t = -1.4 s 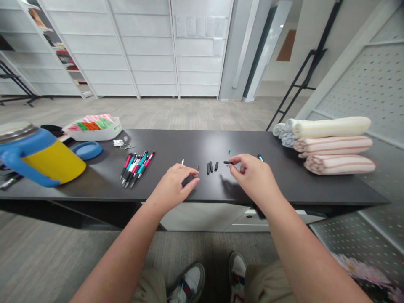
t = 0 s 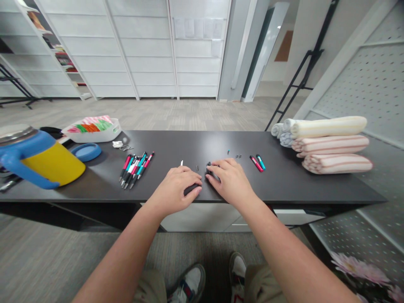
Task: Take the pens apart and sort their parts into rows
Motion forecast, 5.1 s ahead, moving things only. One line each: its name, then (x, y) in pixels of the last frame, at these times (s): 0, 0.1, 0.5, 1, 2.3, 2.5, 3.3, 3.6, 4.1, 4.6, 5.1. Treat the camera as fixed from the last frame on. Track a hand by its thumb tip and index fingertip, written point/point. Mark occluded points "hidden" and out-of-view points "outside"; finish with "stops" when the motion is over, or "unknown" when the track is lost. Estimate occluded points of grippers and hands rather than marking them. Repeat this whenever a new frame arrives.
red pen: (146, 165) (146, 165) (146, 165) (146, 165) (146, 165) (146, 165) (146, 165) (146, 165) (146, 165) (147, 163) (161, 163)
black pen tube: (209, 173) (209, 173) (208, 171) (215, 170) (212, 171) (213, 171) (212, 170) (212, 170) (215, 166) stops
left hand: (199, 190)/(203, 187) (200, 191)/(205, 185) (205, 197)/(209, 179) (208, 200)/(210, 178) (208, 199)/(207, 176) (207, 198)/(207, 175) (207, 198)/(207, 175) (203, 189)/(203, 173) (150, 168)/(146, 169) (151, 168)/(146, 168) (160, 166)/(158, 167)
right hand: (209, 175)/(208, 170) (209, 175)/(207, 169) (211, 173)/(207, 170) (219, 172)/(214, 165) (213, 175)/(208, 162) (213, 175)/(208, 162) (214, 175)/(207, 163) (215, 175)/(208, 164) (220, 171)/(214, 162) (219, 171)/(214, 163) (215, 170)/(212, 166)

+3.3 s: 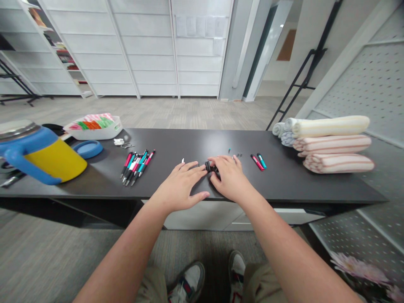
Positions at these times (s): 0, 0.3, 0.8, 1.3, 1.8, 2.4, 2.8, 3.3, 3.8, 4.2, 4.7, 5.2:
red pen: (147, 162) (147, 162) (147, 162) (149, 159) (163, 159) (192, 171) (195, 176) (197, 171) (194, 166) stops
left hand: (208, 195)/(208, 173) (204, 187)/(204, 171) (151, 166)/(148, 166) (152, 165)/(148, 165) (162, 164)/(160, 164) (183, 174)/(185, 172) (189, 177)/(189, 172) (187, 170)/(183, 166) (179, 163)/(178, 159) (178, 161)/(176, 164) stops
right hand: (215, 173)/(208, 162) (216, 173)/(209, 162) (221, 169)/(215, 160) (221, 169)/(215, 161) (216, 168)/(213, 164) (207, 178)/(206, 177) (205, 181)/(205, 181) (205, 181)/(206, 181) (210, 177)/(207, 182) (210, 175)/(207, 180) (208, 176)/(206, 176) (208, 177)/(207, 175)

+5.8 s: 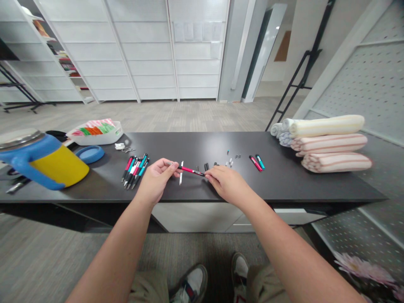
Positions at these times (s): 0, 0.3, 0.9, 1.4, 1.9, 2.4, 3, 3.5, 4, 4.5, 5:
red pen: (187, 170) (187, 170) (187, 171) (188, 170) (185, 169) (181, 180) (183, 180) (181, 175) (179, 176) (177, 177) (175, 172)
small red pen cap: hidden hidden hidden hidden (208, 174) (199, 175) (203, 162) (237, 148) (230, 150) stops
left hand: (178, 164)/(176, 166) (178, 164)/(175, 166) (178, 164)/(175, 168) (179, 164)/(175, 168) (175, 161)/(172, 166) (174, 161)/(175, 169) (178, 163)/(178, 169) (172, 158)/(173, 164) (172, 158)/(173, 165) (172, 158)/(173, 165) (168, 158)/(171, 161)
right hand: (207, 177)/(205, 178) (206, 178)/(204, 176) (207, 178)/(205, 179) (207, 178)/(206, 179) (210, 176)/(211, 177) (200, 178)/(200, 179) (206, 164)/(204, 163) (238, 151)/(236, 146) (233, 151)/(230, 143) (232, 152)/(231, 144) (202, 178)/(199, 174)

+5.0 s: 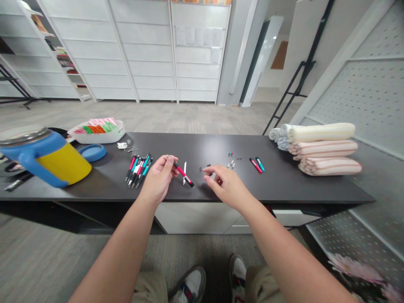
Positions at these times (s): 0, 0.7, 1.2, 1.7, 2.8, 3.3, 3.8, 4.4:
red pen: (181, 172) (200, 174) (200, 171) (193, 163) (195, 176) stops
silver pen tip: hidden hidden hidden (198, 162) (203, 176) (203, 177) (204, 176) (244, 172)
left hand: (175, 158)/(177, 161) (184, 166)/(187, 166) (185, 162)/(185, 163) (196, 165)/(200, 163) (196, 181)/(198, 177) stops
right hand: (207, 178)/(204, 175) (209, 178)/(205, 183) (207, 175)/(204, 176) (215, 167)/(209, 169) (205, 177)/(203, 178) (205, 179)/(203, 179) (206, 178)/(204, 178) (244, 173)/(245, 173)

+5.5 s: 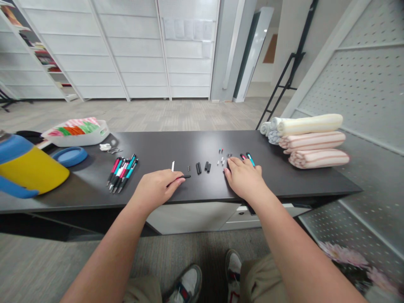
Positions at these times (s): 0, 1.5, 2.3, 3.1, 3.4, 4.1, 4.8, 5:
red pen: (181, 178) (183, 182) (177, 183) (173, 179) (173, 179) (173, 178) (181, 180) (183, 178)
black rubber pen grip: hidden hidden (189, 180) (216, 168) (215, 171) (211, 170) (209, 166) (209, 166)
black pen front section: hidden hidden hidden (182, 174) (182, 174) (182, 173) (188, 179) (193, 177)
left hand: (182, 181)/(182, 176) (183, 185)/(179, 188) (186, 183)/(170, 186) (186, 177)/(168, 186) (185, 176)/(168, 185) (185, 176)/(169, 184) (189, 184)/(178, 184) (187, 182)/(183, 181)
right hand: (226, 169)/(227, 162) (183, 182)/(191, 189) (188, 178)/(194, 188) (218, 172)/(218, 169) (220, 170)/(217, 166) (212, 175)/(211, 175) (193, 178)/(194, 185) (197, 175)/(200, 187)

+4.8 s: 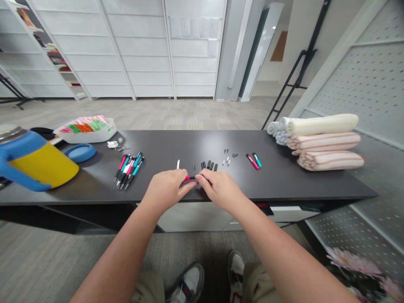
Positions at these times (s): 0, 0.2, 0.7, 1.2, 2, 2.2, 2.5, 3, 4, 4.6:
red pen: (186, 178) (189, 177) (189, 177) (190, 177) (190, 178) (190, 177) (189, 176) (188, 175) (185, 167) (183, 168)
black pen front section: (193, 178) (198, 176) (199, 176) (201, 175) (198, 177) (200, 176) (201, 175) (200, 174) (201, 179) (199, 181)
left hand: (195, 183)/(183, 183) (193, 181)/(188, 179) (191, 180)/(191, 178) (192, 180)/(191, 179) (191, 180)/(192, 178) (191, 180)/(191, 179) (191, 179)/(192, 179) (190, 178)/(190, 177) (183, 171)/(189, 166) (183, 171)/(189, 166)
right hand: (198, 177)/(199, 184) (203, 174)/(205, 186) (201, 178)/(199, 177) (202, 178)/(201, 175) (200, 178)/(198, 180) (200, 179)/(199, 175) (201, 179)/(199, 175) (205, 176)/(201, 174) (199, 181)/(197, 179) (195, 185)/(194, 183)

